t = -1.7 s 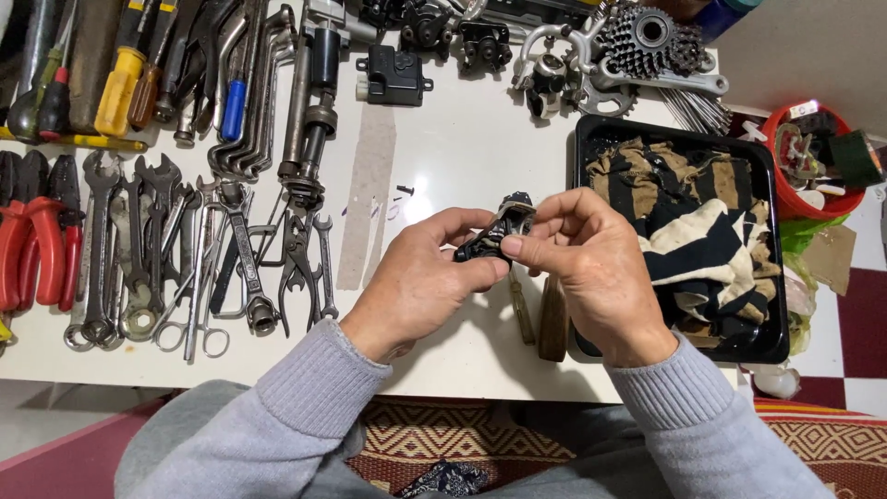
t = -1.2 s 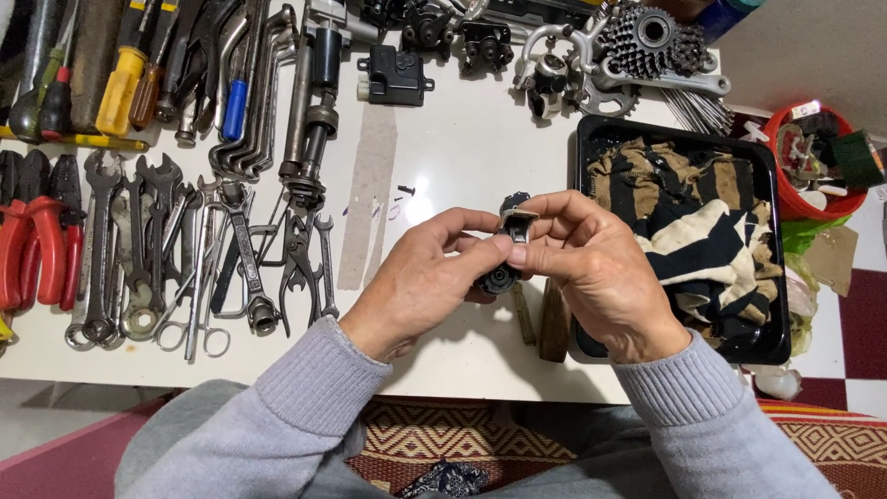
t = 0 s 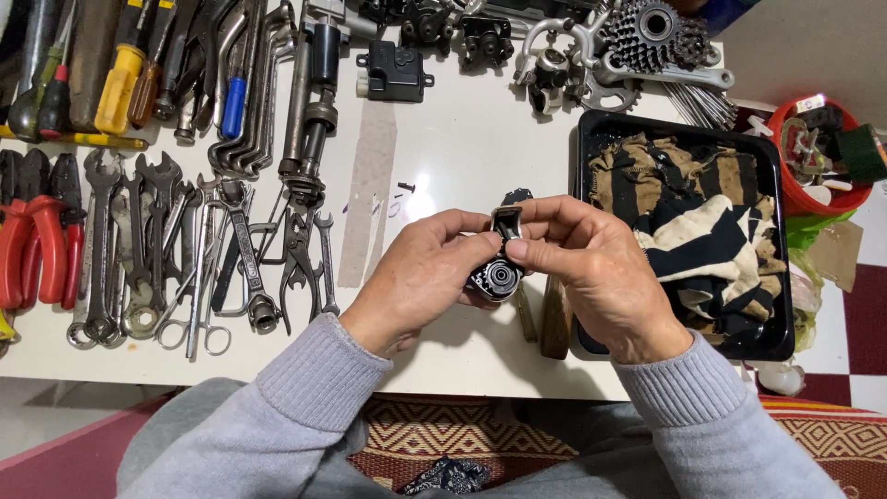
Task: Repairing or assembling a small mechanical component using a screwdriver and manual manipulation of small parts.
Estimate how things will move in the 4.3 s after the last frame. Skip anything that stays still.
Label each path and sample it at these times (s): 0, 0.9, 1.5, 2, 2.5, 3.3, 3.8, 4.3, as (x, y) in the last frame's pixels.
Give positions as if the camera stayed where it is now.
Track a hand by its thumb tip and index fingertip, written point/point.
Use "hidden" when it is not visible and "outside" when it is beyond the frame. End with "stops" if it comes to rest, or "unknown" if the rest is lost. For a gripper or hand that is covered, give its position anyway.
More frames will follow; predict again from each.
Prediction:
left hand: (500, 237)/(507, 232) (501, 252)/(504, 236) (503, 238)/(506, 234) (496, 231)/(502, 232) (496, 235)/(508, 215) (492, 234)/(492, 206) stops
right hand: (512, 250)/(513, 214) (503, 263)/(510, 219) (503, 263)/(504, 214) (499, 254)/(500, 216) (517, 236)/(512, 204) (516, 226)/(518, 225) (508, 229)/(515, 228) (503, 242)/(511, 234)

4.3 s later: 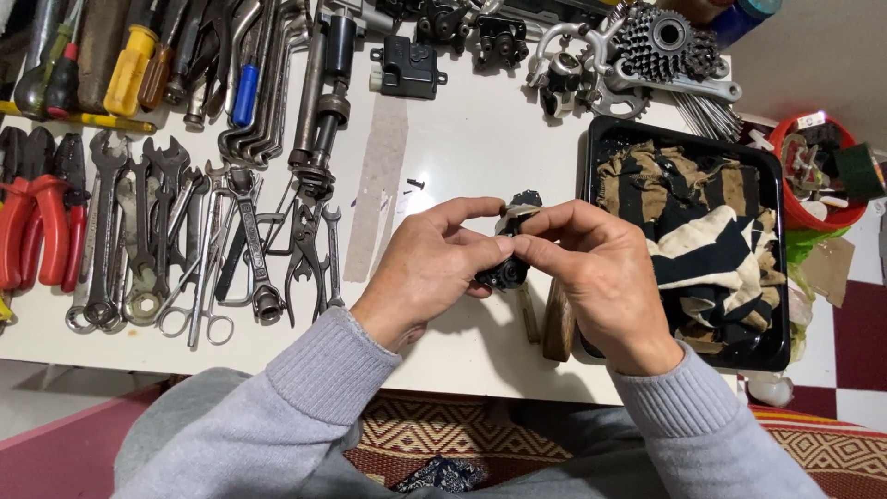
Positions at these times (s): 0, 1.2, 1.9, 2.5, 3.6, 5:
black gear shifter body with exposed mechanism: (507, 255) (497, 255) (498, 255) (498, 255) (481, 228) (470, 218)
black shifter cover with clamp ring: (527, 198) (527, 198) (527, 198) (527, 198) (527, 198) (562, 183)
left hand: (511, 245)/(508, 206) (503, 227)/(499, 219) (506, 229)/(497, 215) (506, 226)/(495, 228) (479, 203)/(480, 196) (466, 182)/(470, 184)
right hand: (514, 241)/(522, 234) (518, 248)/(519, 214) (523, 245)/(519, 214) (527, 238)/(518, 212) (581, 210)/(575, 190) (574, 210)/(582, 195)

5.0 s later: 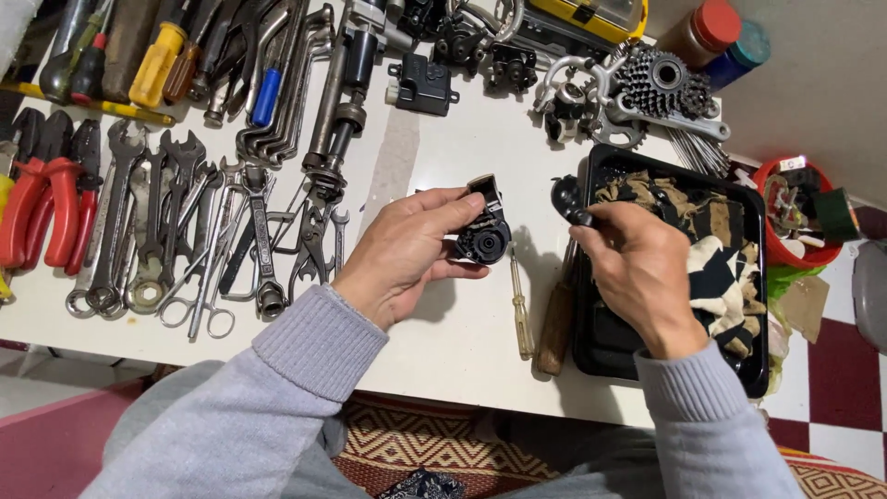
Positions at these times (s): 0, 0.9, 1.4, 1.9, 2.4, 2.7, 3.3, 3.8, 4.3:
black shifter cover with clamp ring: (571, 202) (558, 221) (550, 225) (547, 231) (544, 234) (554, 239) (477, 283) (460, 288) (507, 254)
right hand: (576, 230)/(584, 216) (572, 241)/(577, 224) (569, 245)/(568, 225) (559, 259)/(565, 234) (573, 247)/(570, 220) (584, 235)/(578, 209) (515, 260)/(482, 254) (479, 277)/(484, 277) (510, 256)/(518, 243)

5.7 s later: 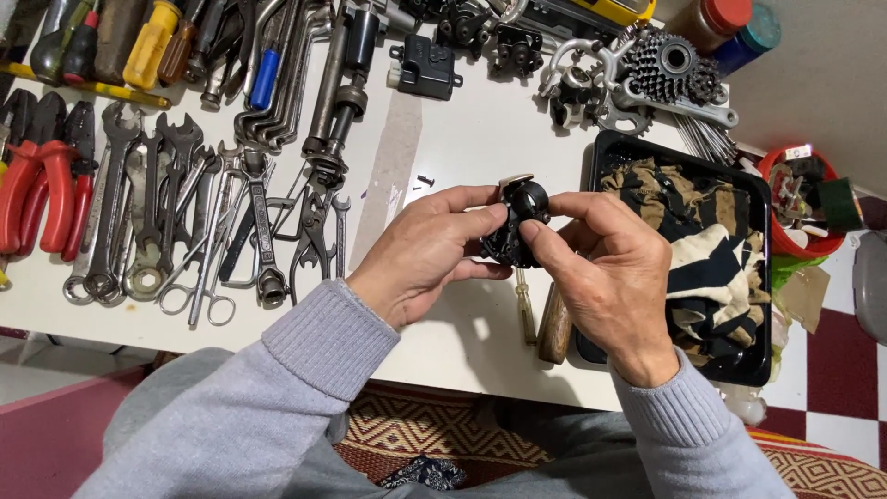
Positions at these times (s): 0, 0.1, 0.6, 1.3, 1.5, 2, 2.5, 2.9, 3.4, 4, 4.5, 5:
left hand: (505, 209)/(506, 196) (507, 208)/(507, 196) (507, 207)/(508, 194) (500, 205)/(505, 193) (501, 207)/(505, 193) (501, 206)/(504, 193) (508, 212)/(501, 197) (516, 226)/(505, 197) (503, 214)/(511, 195) (510, 214)/(521, 187) stops
right hand: (534, 224)/(543, 203) (535, 224)/(544, 203) (536, 224)/(545, 204) (530, 227)/(542, 205) (533, 225)/(545, 204) (533, 227)/(546, 204) (523, 225)/(537, 207) (533, 221)/(544, 205) (542, 223)/(552, 204) (544, 225)/(555, 202) (547, 225)/(561, 205) (539, 225)/(553, 198)

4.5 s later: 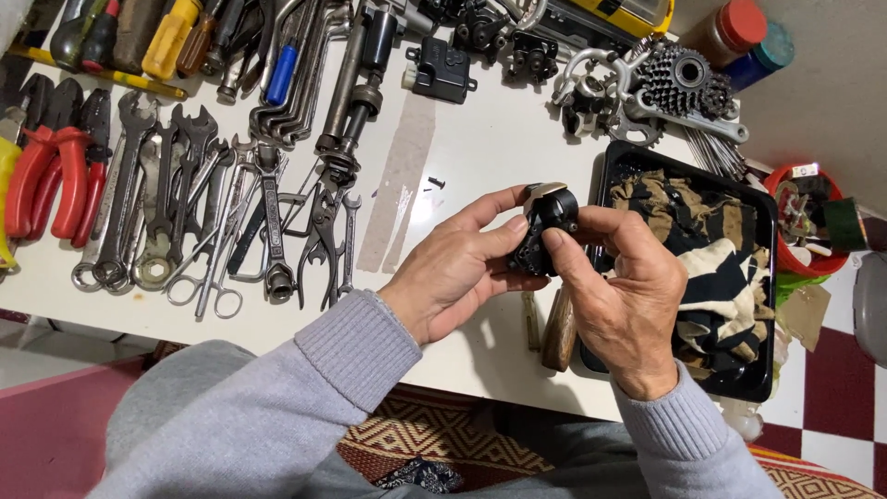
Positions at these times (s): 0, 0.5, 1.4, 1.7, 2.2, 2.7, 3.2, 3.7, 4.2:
black gear shifter body with exposed mechanism: (531, 238) (531, 237) (520, 239) (518, 239) (516, 241) (526, 240) (548, 243) (554, 248) (555, 247)
black shifter cover with clamp ring: (546, 225) (546, 223) (534, 227) (528, 226) (526, 231) (533, 232) (536, 239) stops
left hand: (524, 216)/(537, 189) (523, 216)/(533, 194) (526, 242)/(518, 233) (518, 244)/(514, 231) (511, 243)/(512, 229) (521, 248)/(533, 233) (525, 260)/(542, 234) (528, 268)/(544, 228) (533, 264)/(550, 236)
right hand: (561, 232)/(576, 213) (553, 232)/(568, 206) (538, 238)/(548, 206) (530, 238)/(542, 208) (528, 251)/(545, 214) (533, 256)/(569, 212) (549, 268)/(588, 222) (550, 282)/(602, 245) (556, 271)/(595, 234)

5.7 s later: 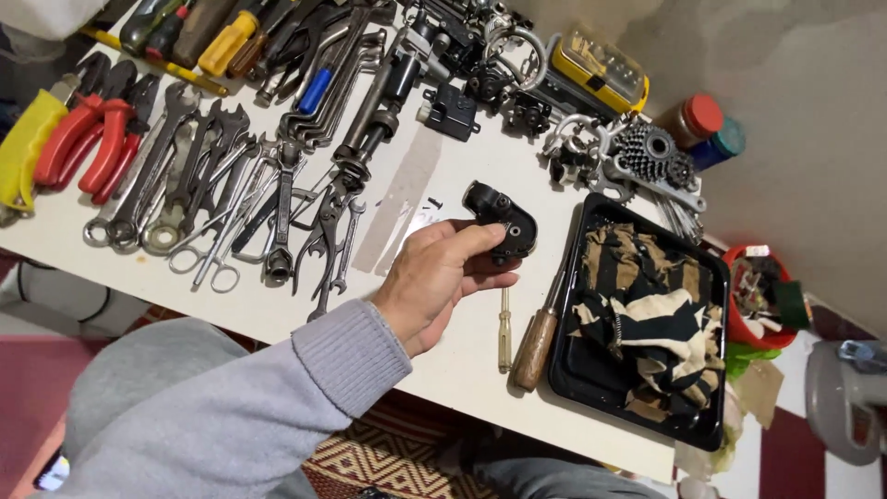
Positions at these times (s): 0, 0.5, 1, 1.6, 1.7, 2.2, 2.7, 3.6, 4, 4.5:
black gear shifter body with exposed mechanism: (502, 233) (503, 220) (515, 224) (531, 243) (533, 242) (538, 245) (542, 248) (540, 252) stops
black shifter cover with clamp ring: (504, 222) (509, 206) (521, 210) (539, 230) (542, 229) (547, 235) (551, 239) (548, 243) stops
left hand: (502, 228)/(500, 236) (508, 216)/(499, 218) (521, 220)/(513, 215) (539, 236)/(519, 245) (536, 235)/(524, 245) (539, 240)/(531, 251) (543, 246)/(535, 260) (542, 244)/(533, 260) (533, 245)/(530, 263) (536, 250)/(532, 264)

